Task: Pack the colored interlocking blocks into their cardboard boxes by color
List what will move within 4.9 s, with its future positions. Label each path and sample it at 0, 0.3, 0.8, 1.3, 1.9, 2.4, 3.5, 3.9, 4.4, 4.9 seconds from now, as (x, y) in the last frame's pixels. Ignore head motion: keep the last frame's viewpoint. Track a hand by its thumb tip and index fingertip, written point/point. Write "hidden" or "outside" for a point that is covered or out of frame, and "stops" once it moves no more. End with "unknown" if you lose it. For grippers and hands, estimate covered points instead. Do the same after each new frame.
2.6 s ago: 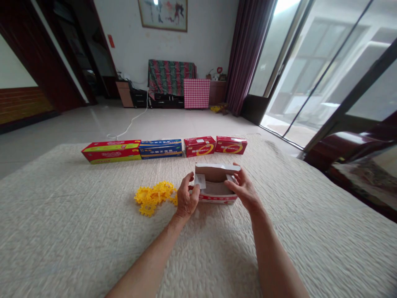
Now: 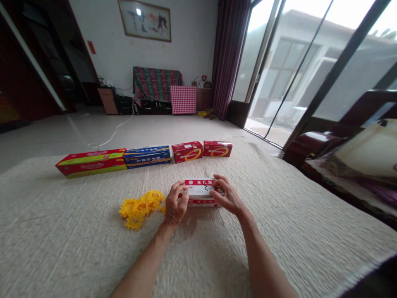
white and red cardboard box: (201, 192) (202, 192) (248, 173) (271, 169) stops
red box with yellow swoosh: (217, 149) (217, 149) (217, 149) (217, 149) (217, 149) (217, 148) (211, 173) (186, 200) (206, 195) (182, 193)
yellow interlocking blocks: (141, 208) (141, 208) (141, 208) (141, 208) (141, 208) (141, 208) (141, 208) (141, 208) (141, 206) (108, 213)
left hand: (187, 191)/(189, 190) (185, 191)/(188, 189) (184, 192)/(185, 185) (192, 184)/(195, 181) (200, 172)/(204, 171) (200, 174)/(204, 171) (194, 172)/(192, 169) (169, 205)/(166, 196) (178, 204)/(178, 196) (143, 205)/(144, 203)
right hand: (212, 192)/(213, 189) (218, 200)/(212, 189) (256, 178)/(257, 172) (277, 175)/(278, 169) (241, 160)/(238, 153) (222, 150)/(220, 147) (220, 177)/(217, 178) (199, 204)/(197, 204) (213, 198)/(210, 200) (189, 194)/(187, 196)

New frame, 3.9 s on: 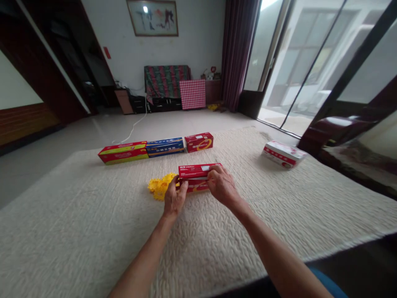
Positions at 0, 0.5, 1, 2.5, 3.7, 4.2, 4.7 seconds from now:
red box with yellow swoosh: (200, 177) (217, 175) (196, 173) (190, 172) (193, 173) stops
yellow interlocking blocks: (161, 186) (163, 186) (139, 190) (139, 182) stops
left hand: (186, 181)/(184, 175) (193, 184)/(193, 177) (165, 183)/(166, 183) (177, 172)/(174, 161) (172, 167)/(165, 159) (171, 168)/(176, 164) (172, 168)/(175, 165)
right hand: (211, 179)/(209, 180) (222, 177)/(220, 179) (202, 174)/(201, 176) (199, 168)/(199, 169) (206, 155)/(206, 152) (210, 161)/(208, 163) (214, 162)/(212, 162)

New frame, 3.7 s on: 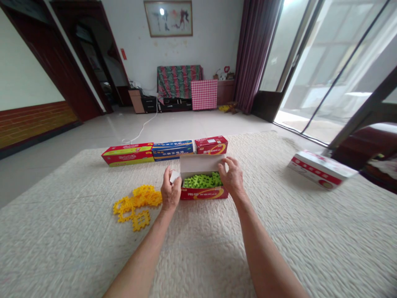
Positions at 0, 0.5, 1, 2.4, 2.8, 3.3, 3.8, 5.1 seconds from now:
red box with yellow swoosh: (203, 185) (205, 186) (205, 186) (185, 172) (186, 173) (183, 171) (180, 168) (181, 166)
green interlocking blocks: (202, 180) (202, 180) (202, 180) (185, 176) (185, 177) (183, 176) (182, 194) (183, 200)
left hand: (178, 177)/(171, 166) (178, 178)/(183, 174) (179, 177)/(182, 174) (161, 177)/(164, 166) (162, 180)/(164, 167) (162, 180)/(161, 167) (158, 180)/(157, 167) (161, 183)/(155, 165)
right hand: (221, 165)/(220, 161) (225, 173)/(222, 174) (230, 174)/(227, 173) (208, 178)/(204, 165) (208, 180)/(205, 167) (207, 180)/(203, 169) (205, 179)/(201, 169) (205, 174)/(204, 165)

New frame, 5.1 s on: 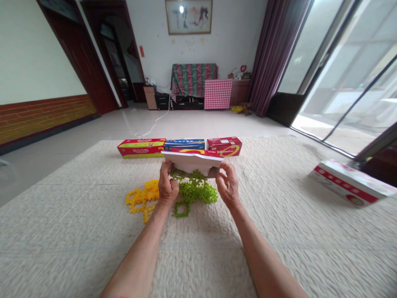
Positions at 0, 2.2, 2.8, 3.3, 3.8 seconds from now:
red box with yellow swoosh: (194, 164) (199, 169) (199, 174) (194, 165) (201, 200)
left hand: (173, 180)/(168, 161) (176, 172)/(176, 162) (172, 168)/(174, 172) (170, 159)/(171, 162) (172, 183)/(171, 194)
right hand: (218, 175)/(218, 166) (213, 174)/(223, 157) (228, 166)/(223, 173) (221, 158)/(217, 166) (231, 177)/(231, 192)

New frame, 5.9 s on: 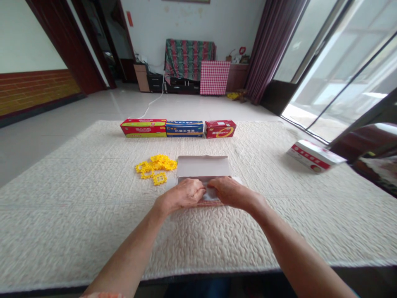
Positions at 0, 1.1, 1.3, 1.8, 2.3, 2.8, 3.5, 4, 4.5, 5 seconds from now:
red box with yellow swoosh: (203, 187) (205, 191) (205, 192) (204, 190) (206, 191) (205, 190) (205, 190) (227, 168) (247, 150) (251, 147)
right hand: (218, 190)/(213, 195) (241, 175)/(240, 172) (236, 174)/(232, 171) (226, 181)/(230, 159) (230, 176)/(228, 171) (227, 184)/(227, 181) (222, 192)/(220, 189) (245, 176)/(239, 167) (257, 152)/(257, 144) (246, 155)/(245, 143)

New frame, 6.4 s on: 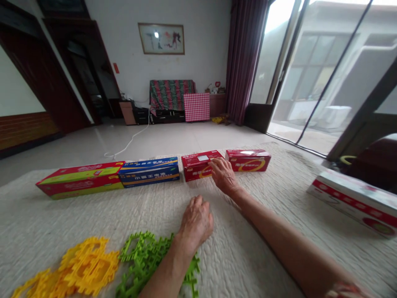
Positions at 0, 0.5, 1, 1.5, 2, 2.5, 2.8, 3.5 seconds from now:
red box with yellow swoosh: (202, 165) (202, 175) (188, 198) (166, 209) stops
green interlocking blocks: (149, 261) (144, 271) outside outside outside outside outside outside
left hand: (208, 212)/(209, 211) (218, 246)/(214, 237) (161, 277)/(170, 257) (102, 259)/(114, 239) outside/(118, 294) outside (104, 297)/(108, 297) (113, 280)/(118, 283)
right hand: (213, 171)/(208, 164) (214, 179)/(211, 179) (199, 206)/(195, 206) (174, 225)/(170, 222) (179, 257)/(176, 239) (182, 248)/(175, 235) (182, 247)/(176, 234) (194, 227)/(203, 200)

